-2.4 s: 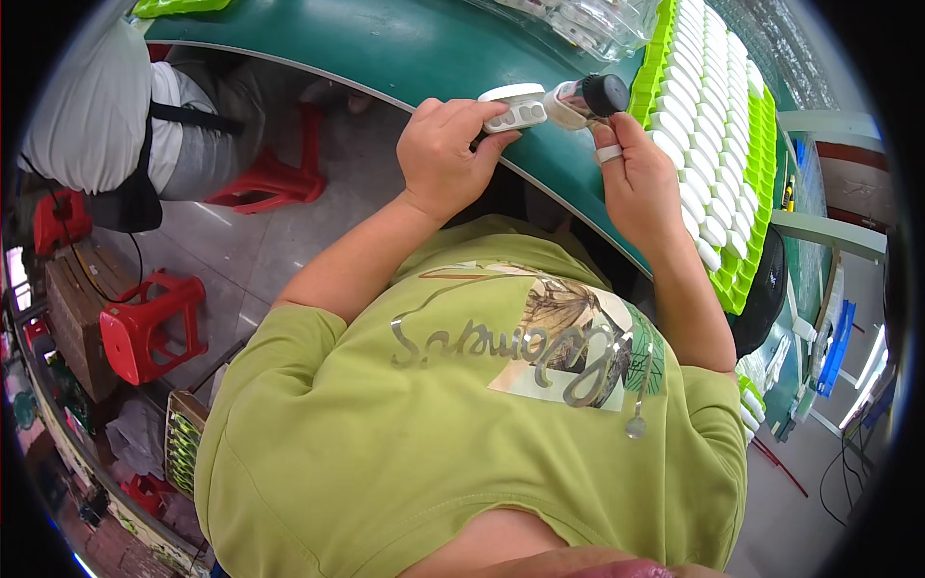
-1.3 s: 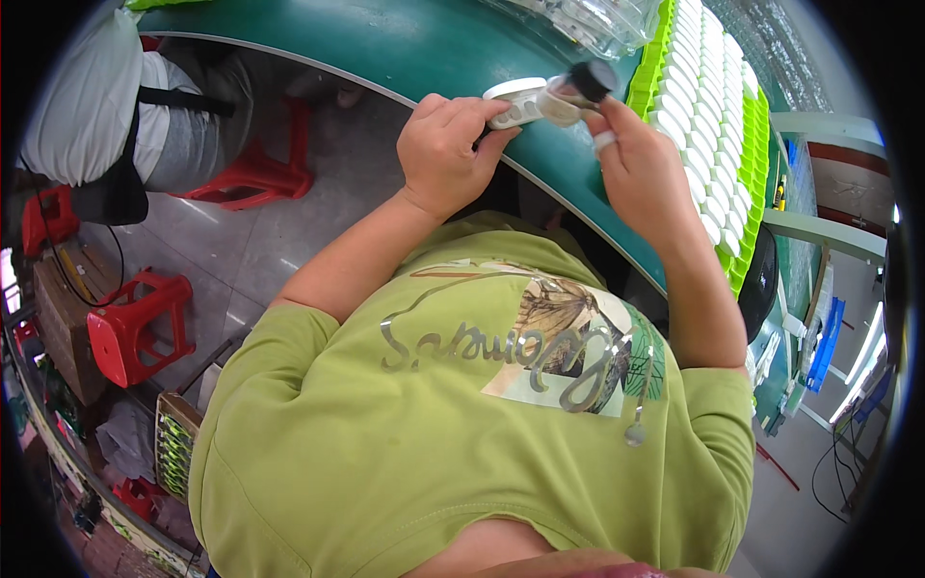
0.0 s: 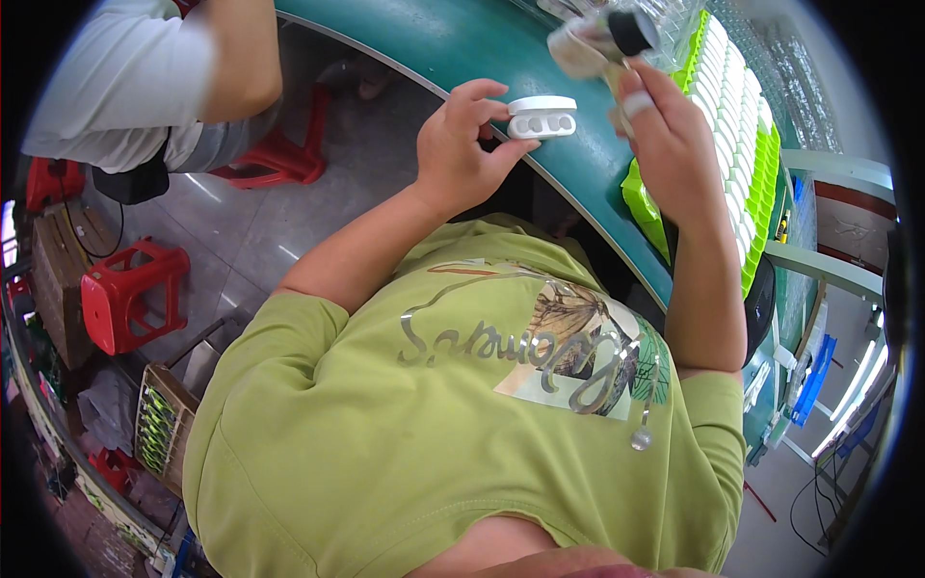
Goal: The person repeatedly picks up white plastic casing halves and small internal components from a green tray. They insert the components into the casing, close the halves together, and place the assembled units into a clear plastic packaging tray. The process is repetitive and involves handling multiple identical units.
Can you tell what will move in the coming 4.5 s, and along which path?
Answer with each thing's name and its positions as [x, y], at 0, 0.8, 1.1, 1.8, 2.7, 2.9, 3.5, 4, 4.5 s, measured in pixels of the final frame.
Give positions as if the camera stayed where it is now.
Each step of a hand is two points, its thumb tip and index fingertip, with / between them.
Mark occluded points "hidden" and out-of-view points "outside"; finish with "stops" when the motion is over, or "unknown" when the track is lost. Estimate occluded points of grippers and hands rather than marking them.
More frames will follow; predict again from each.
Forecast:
hammer with black handle: [616, 75] [493, 46] stops
white earbud case: [542, 117] [541, 170] [598, 216] [633, 246] [634, 252] [641, 249] [702, 285] [748, 230] [748, 230]
white earbud case: hidden hidden hidden hidden hidden hidden hidden [760, 19] outside
left hand: [529, 147]/[498, 95] [523, 200]/[497, 122] [566, 230]/[580, 168] [625, 236]/[631, 201] [621, 260]/[635, 207] [625, 254]/[639, 199] [671, 284]/[695, 250] [661, 272]/[665, 259] outside
right hand: [621, 82]/[608, 70] [587, 158]/[569, 134] [636, 220]/[624, 194] [642, 277]/[658, 227] [655, 255]/[641, 239] [663, 272]/[655, 245] [695, 302]/[710, 285] [717, 298]/[725, 291] [755, 256]/[758, 254]

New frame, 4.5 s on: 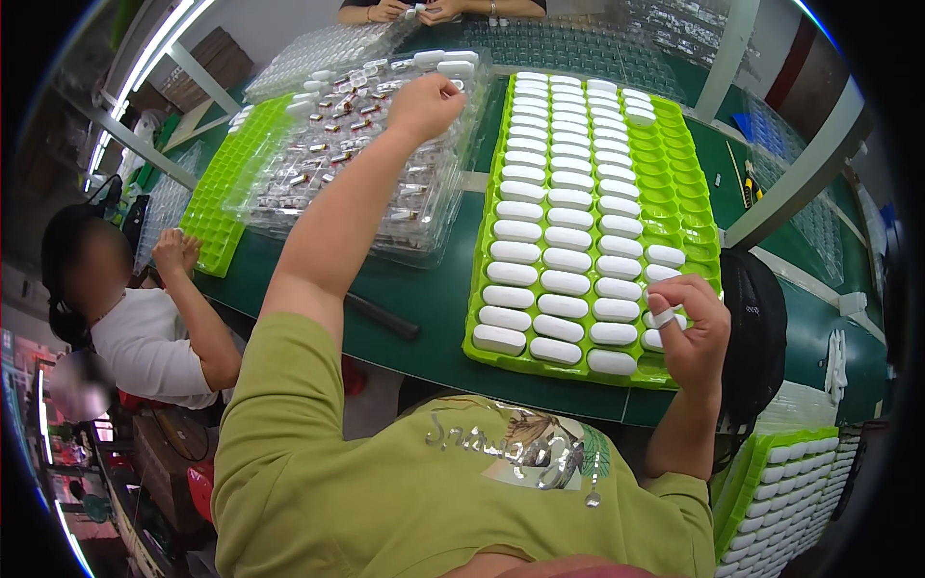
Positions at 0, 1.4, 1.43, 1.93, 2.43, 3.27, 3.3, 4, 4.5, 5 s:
white earbud case: [452, 85] [493, 224] [490, 228] [436, 214] [429, 212] [430, 233] [435, 235] [492, 290] [506, 286] [511, 296]
white insert with battery: hidden hidden hidden hidden [441, 118] [518, 206] [519, 209] [552, 262] [539, 292] [541, 304]
left hand: [460, 99]/[452, 98] [522, 242]/[518, 199] [525, 248]/[516, 199] [504, 251]/[470, 190] [506, 264]/[472, 198] [475, 291]/[501, 211] [476, 292]/[506, 216] [500, 329]/[538, 257] [521, 325]/[529, 261] [531, 337]/[534, 277]
right hand: [654, 298]/[657, 292] [536, 224]/[541, 199] [538, 223]/[540, 200] [479, 125]/[483, 123] [450, 124]/[455, 118] [526, 204]/[518, 205] [529, 216]/[523, 214] [548, 298]/[558, 233] [541, 323]/[548, 261] [547, 329]/[552, 280]

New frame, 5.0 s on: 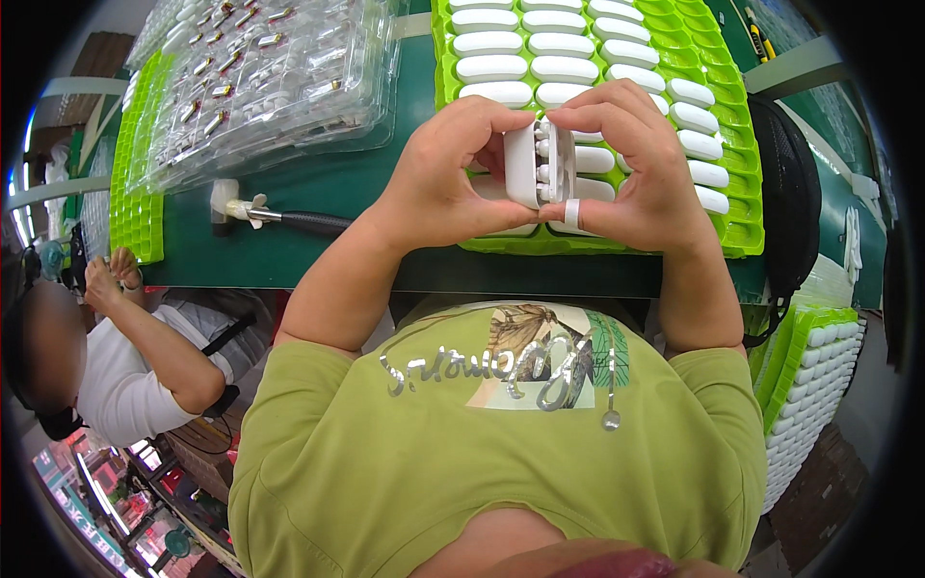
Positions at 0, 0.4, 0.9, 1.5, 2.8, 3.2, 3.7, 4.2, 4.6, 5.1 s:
left hand: [542, 207]/[532, 125] [539, 212]/[540, 120] [530, 215]/[533, 120] [533, 216]/[534, 124] [522, 209]/[527, 111] [528, 212]/[532, 123] [526, 222]/[533, 130] [529, 208]/[529, 115] [535, 222]/[536, 126] [548, 216]/[527, 97]
right hand: [564, 195]/[563, 126] [565, 197]/[568, 122] [560, 208]/[562, 126] [560, 205]/[564, 123] [562, 203]/[572, 115] [559, 211]/[557, 130] [553, 215]/[548, 134] [552, 204]/[549, 114] [555, 212]/[544, 128] [560, 181]/[538, 121]

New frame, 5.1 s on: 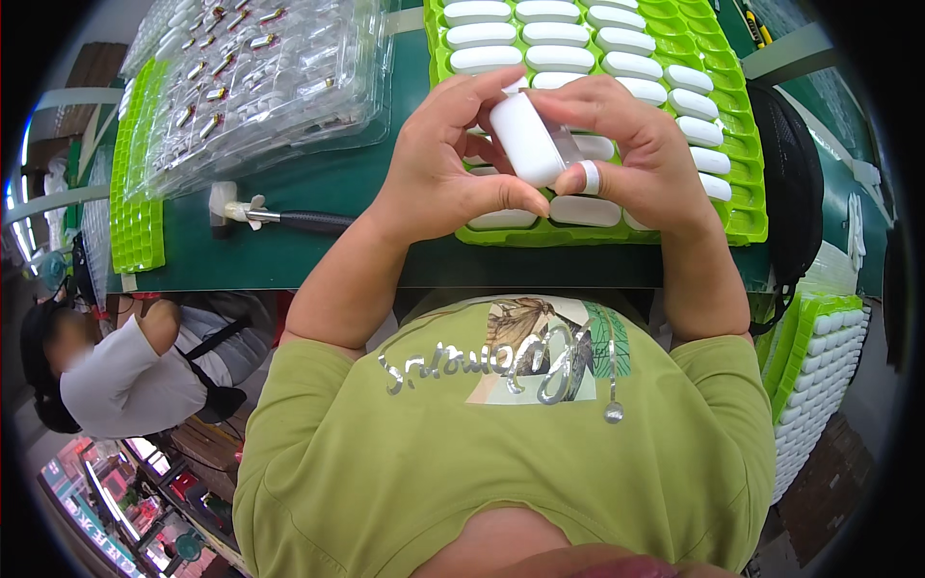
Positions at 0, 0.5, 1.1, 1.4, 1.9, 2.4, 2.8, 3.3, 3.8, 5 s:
white earbud case: [529, 139] [535, 108] outside outside [601, 42] [627, 143] [614, 120] [582, 74] [576, 109] [585, 117]
left hand: [548, 206]/[523, 87] [513, 64]/[495, 71] unknown
right hand: [560, 171]/[536, 110] [522, 145]/[543, 94] unknown

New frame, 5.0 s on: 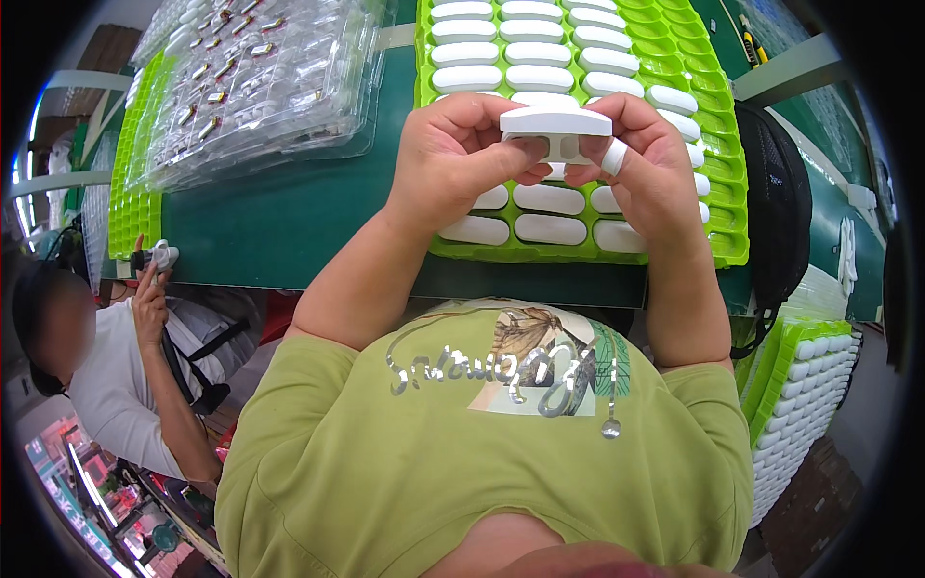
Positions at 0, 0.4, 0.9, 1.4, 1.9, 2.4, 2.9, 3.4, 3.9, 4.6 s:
white earbud case: [555, 136] [550, 126] [546, 145] [670, 60] [664, 75] stops
white earbud case: hidden hidden hidden hidden outside outside outside outside [484, 63] [425, 82]
left hand: [525, 141]/[535, 122] [534, 130]/[540, 129] [541, 175]/[540, 151] [534, 140]/[538, 113] [555, 139]/[553, 127] outside outside outside [516, 64]/[501, 70] [474, 132]/[437, 44]
right hand: [582, 141]/[578, 121] [578, 123]/[577, 134] [564, 146]/[550, 123] [680, 72]/[681, 48] [684, 86]/[676, 76] [623, 131]/[624, 127] [622, 150]/[623, 146] [617, 142]/[615, 137] [496, 131]/[495, 46] [510, 72]/[479, 56]

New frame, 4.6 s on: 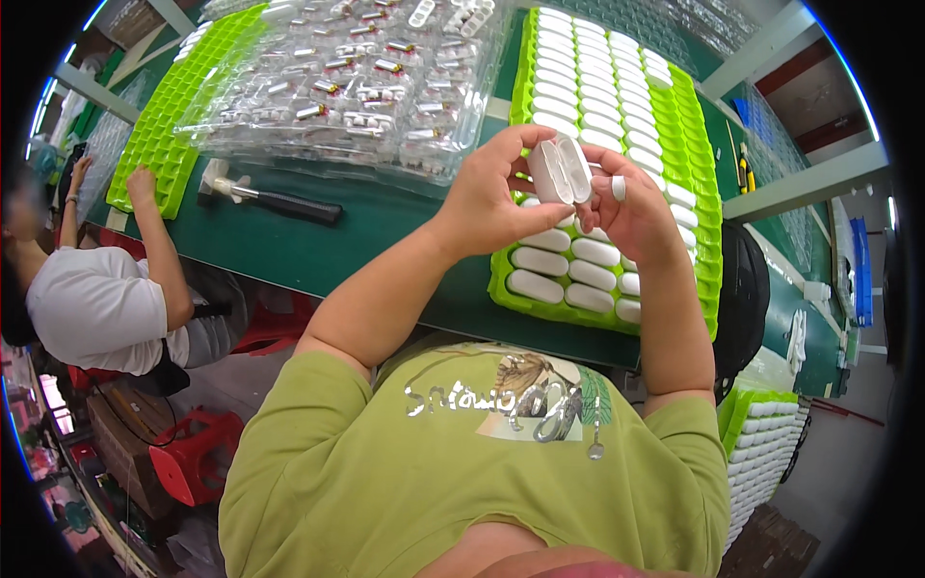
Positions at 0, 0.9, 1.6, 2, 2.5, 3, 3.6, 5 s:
white earbud case: [559, 169] [489, 111] [497, 115] [562, 185] [582, 237] stops
white insert with battery: hidden [430, 13] [497, 14] [606, 162] [605, 212] [589, 223] [596, 216] [620, 221]
left hand: [559, 213]/[549, 135] [532, 169]/[483, 104] [538, 161]/[479, 87] [548, 230]/[562, 148] [531, 269]/[580, 204] [528, 253]/[582, 195] [543, 284]/[587, 211] [560, 271]/[578, 201]
right hand: [599, 178]/[569, 155] [435, 4]/outside [511, 15]/[513, 1] [624, 172]/[619, 148] [623, 225]/[617, 205] [583, 255]/[597, 228] [591, 250]/[611, 187] [609, 258]/[634, 190]

